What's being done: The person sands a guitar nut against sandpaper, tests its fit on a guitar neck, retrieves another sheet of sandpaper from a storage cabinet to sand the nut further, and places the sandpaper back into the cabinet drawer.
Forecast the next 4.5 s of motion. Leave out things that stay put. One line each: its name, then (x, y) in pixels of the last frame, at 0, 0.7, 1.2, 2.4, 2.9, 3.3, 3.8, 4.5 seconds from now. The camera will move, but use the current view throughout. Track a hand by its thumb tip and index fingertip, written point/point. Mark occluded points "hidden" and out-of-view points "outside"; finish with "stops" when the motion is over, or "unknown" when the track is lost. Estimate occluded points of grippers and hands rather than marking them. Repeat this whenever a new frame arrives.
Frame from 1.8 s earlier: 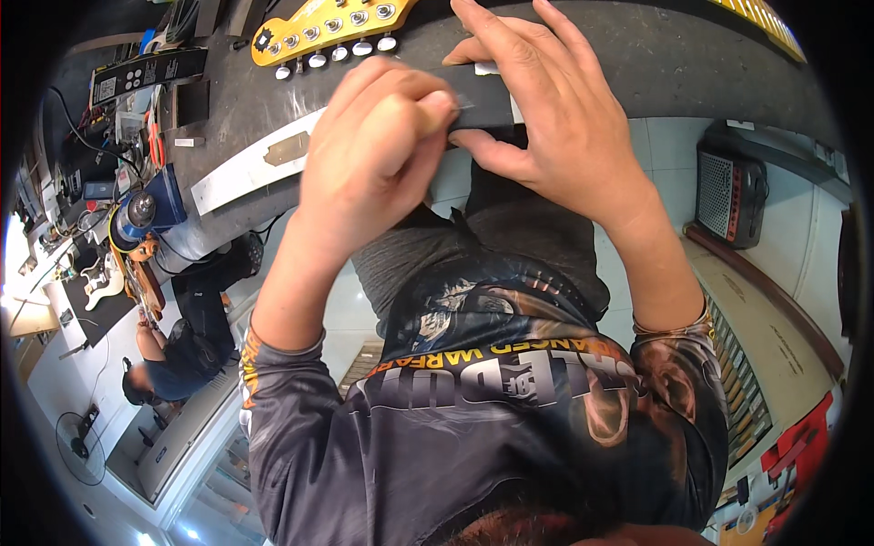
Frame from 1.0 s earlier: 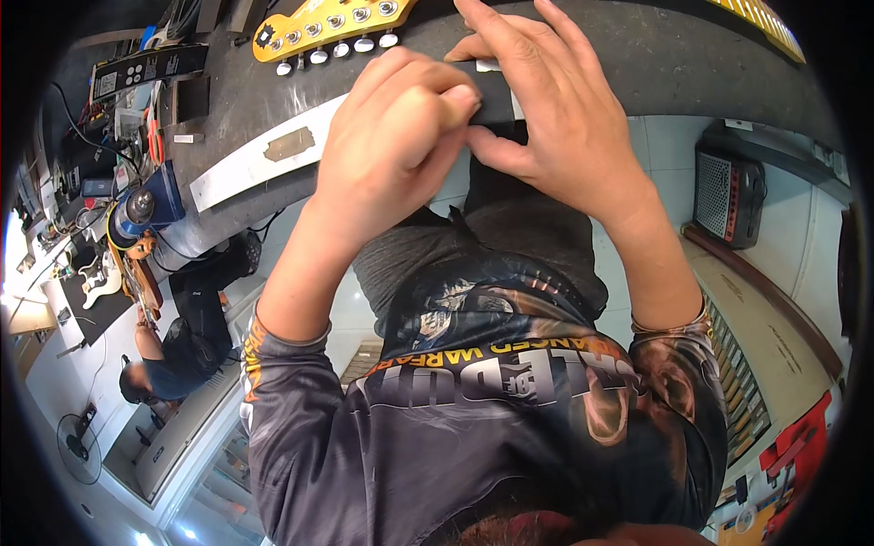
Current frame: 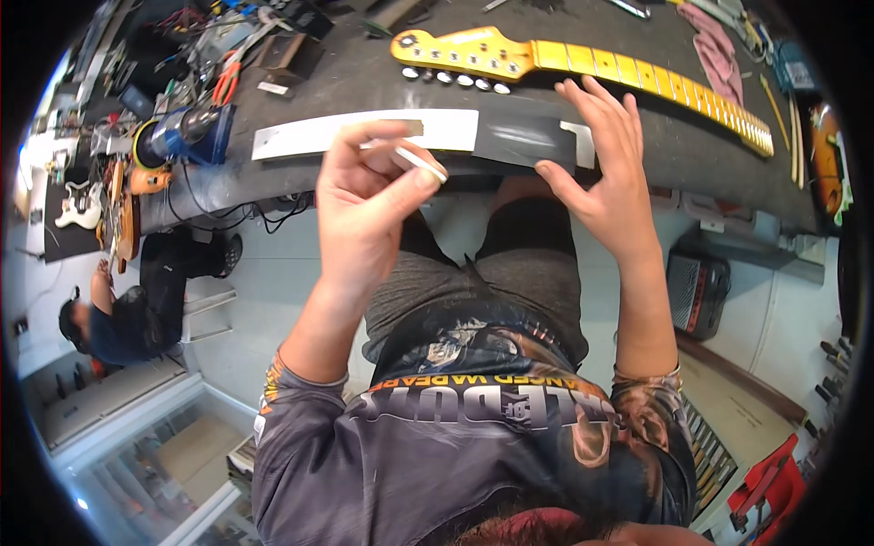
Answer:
small white guitar nut: (421, 164) (396, 353) (383, 370) (409, 309) (408, 305) (435, 296) (412, 316) (441, 343)
left hand: (427, 176)/(399, 131) (398, 359)/(373, 357) (386, 387)/(377, 373) (413, 333)/(405, 321) (406, 332)/(405, 314) (363, 286)/(369, 280) (406, 334)/(400, 312) (448, 357)/(420, 343)
right hand: (543, 158)/(561, 83) (414, 352)/(398, 332) (381, 381)/(378, 356) (404, 321)/(407, 311) (410, 318)/(408, 293) (436, 295)/(428, 285) (427, 309)/(413, 299) (440, 338)/(445, 279)

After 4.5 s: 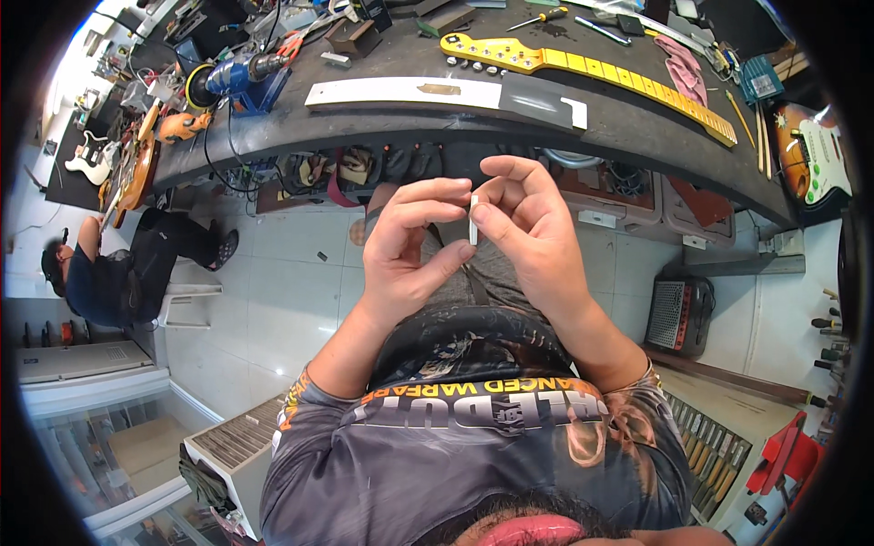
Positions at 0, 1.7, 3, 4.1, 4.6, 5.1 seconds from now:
small white guitar nut: (474, 220) (541, 62) (533, 66) (532, 70) (539, 67) (539, 67)
yellow maple guitar neck: (605, 72) (611, 85) (604, 90) (610, 85) (604, 82) (602, 82)
left hand: (474, 251)/(457, 210) (526, 69)/(547, 48) (525, 77)/(535, 64) (517, 79)/(530, 69) (524, 82)/(535, 69) (526, 80)/(537, 69)
right hand: (477, 203)/(482, 160) (566, 94)/(568, 67) (566, 96)/(569, 73) (546, 82)/(551, 60) stops

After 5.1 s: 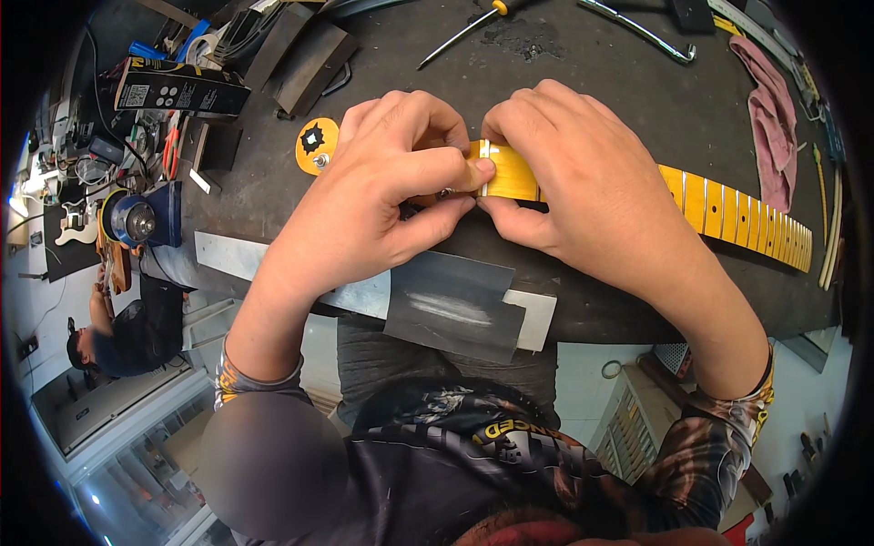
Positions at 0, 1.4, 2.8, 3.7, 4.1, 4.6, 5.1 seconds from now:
small white guitar nut: (483, 167) (484, 168) (469, 184) (483, 178) (484, 159) (487, 142) (493, 87)
yellow maple guitar neck: (621, 188) (624, 188) (623, 206) (601, 206) (608, 181) (605, 167) (603, 115)
left hand: (454, 203)/(478, 176) (452, 199)/(476, 175) (418, 220)/(465, 195) (438, 222)/(474, 201) (447, 195)/(481, 168) (441, 193)/(478, 150) (467, 133)/(460, 101)
right hand: (509, 191)/(508, 139) (507, 188)/(511, 141) (551, 217)/(570, 168) (562, 215)/(575, 168) (554, 192)/(575, 147) (557, 180)/(563, 126) (561, 128)/(585, 87)

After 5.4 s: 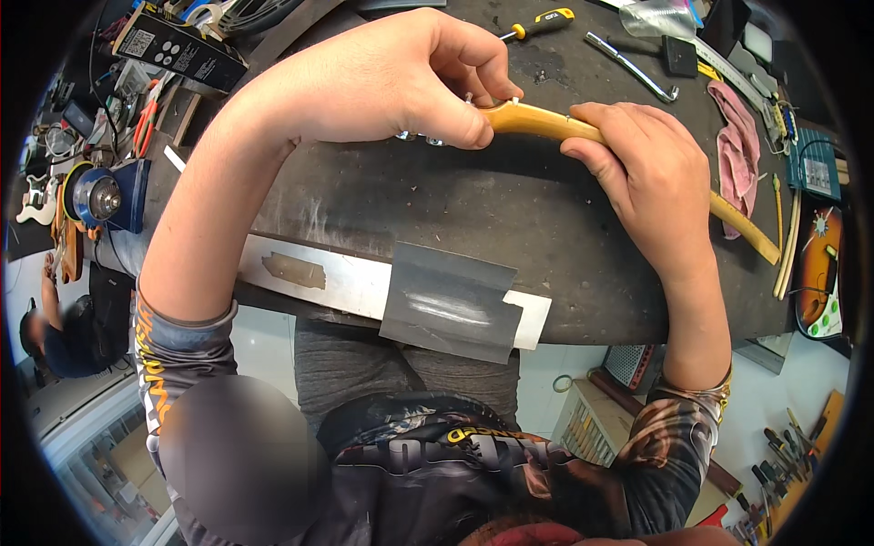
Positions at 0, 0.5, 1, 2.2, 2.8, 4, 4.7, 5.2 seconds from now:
small white guitar nut: (515, 101) (515, 83) (503, 131) (486, 283) (357, 508) (322, 512) (480, 169) hidden
yellow maple guitar neck: (608, 139) (606, 129) (591, 159) (553, 242) (505, 422) (516, 444) (609, 181) (569, 166)
left hand: (491, 142)/(478, 113) (492, 119)/(491, 99) (453, 171)/(480, 132) (460, 282)/(389, 308) (356, 507)/(296, 512) (305, 498)/(312, 523) (448, 199)/(463, 189) (455, 181)/(447, 173)
right hand: (562, 146)/(589, 116) (566, 128)/(589, 107) (561, 176)/(581, 125) (594, 260)/(632, 270) outside (438, 530)/outside (552, 223)/(579, 146) (526, 201)/(545, 142)

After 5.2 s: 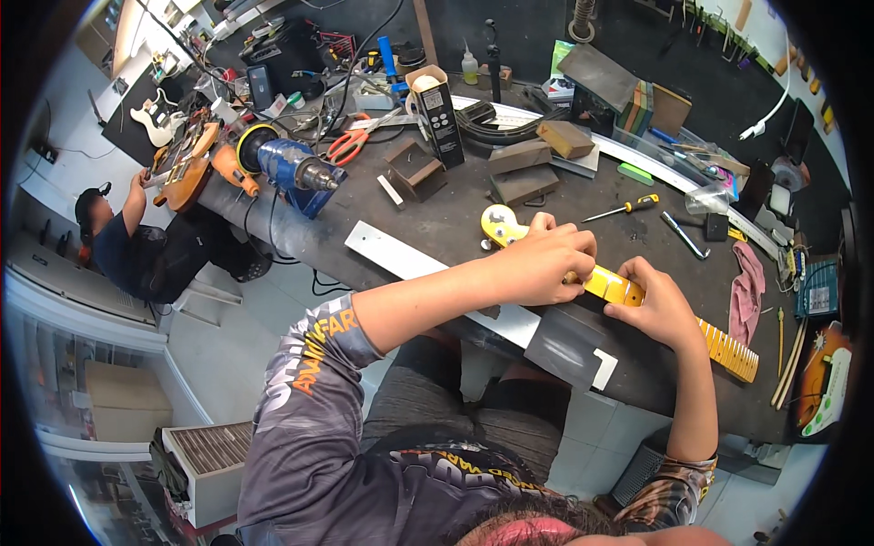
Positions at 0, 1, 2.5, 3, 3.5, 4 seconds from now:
small white guitar nut: hidden hidden (582, 270) (543, 412) (508, 490) (542, 495)
dark gray sandpaper sheet: (564, 348) (557, 337) (727, 274) stops
yellow maple guitar neck: (635, 296) (650, 302) (660, 317) stops
left hand: (577, 287)/(575, 281) (569, 274)/(572, 261) (566, 293)/(584, 257) (463, 450)/(479, 449) (513, 476)/(512, 475) (552, 492)/(544, 492)
right hand: (610, 309)/(627, 276) (561, 375)/(574, 350) (569, 463)/(581, 453) (472, 450)/(473, 445) (499, 505)/(503, 507) outside

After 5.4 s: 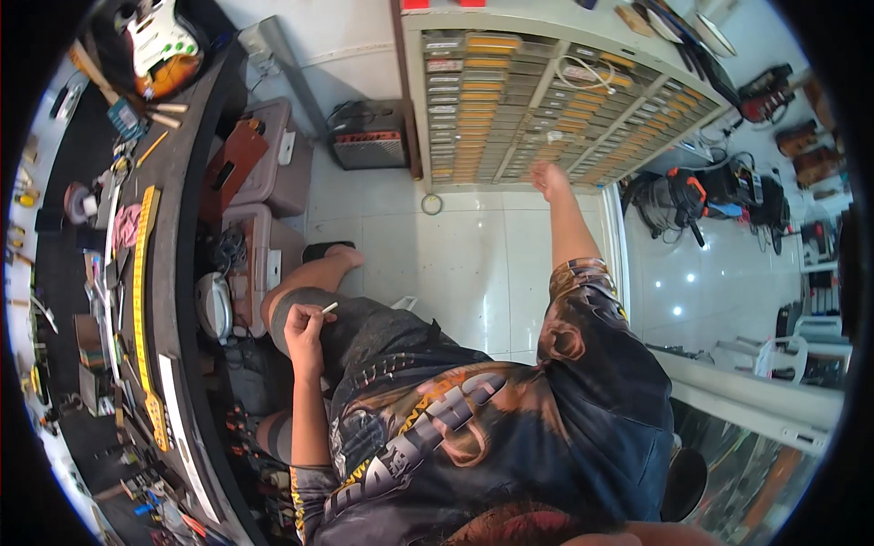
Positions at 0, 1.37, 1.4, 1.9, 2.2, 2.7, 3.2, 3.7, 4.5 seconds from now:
small white guitar nut: (328, 308) (314, 342) (314, 342) (309, 347) (304, 348) (335, 303) (368, 259) (373, 259) (361, 265)
left hand: (317, 304)/(318, 310) (310, 349)/(308, 343) (310, 350)/(308, 344) (312, 356)/(306, 346) (314, 344)/(307, 339) (358, 264)/(357, 268) (373, 260)/(372, 259) (377, 259)/(375, 258) (367, 263)/(367, 262)
right hand: (538, 159)/(534, 157) (318, 341)/(314, 341) (317, 341)/(313, 342) (312, 346)/(308, 346) (310, 348)/(300, 336) (505, 139)/(500, 143) (593, 101)/(586, 99) (602, 90)/(594, 92) (597, 96)/(585, 102)

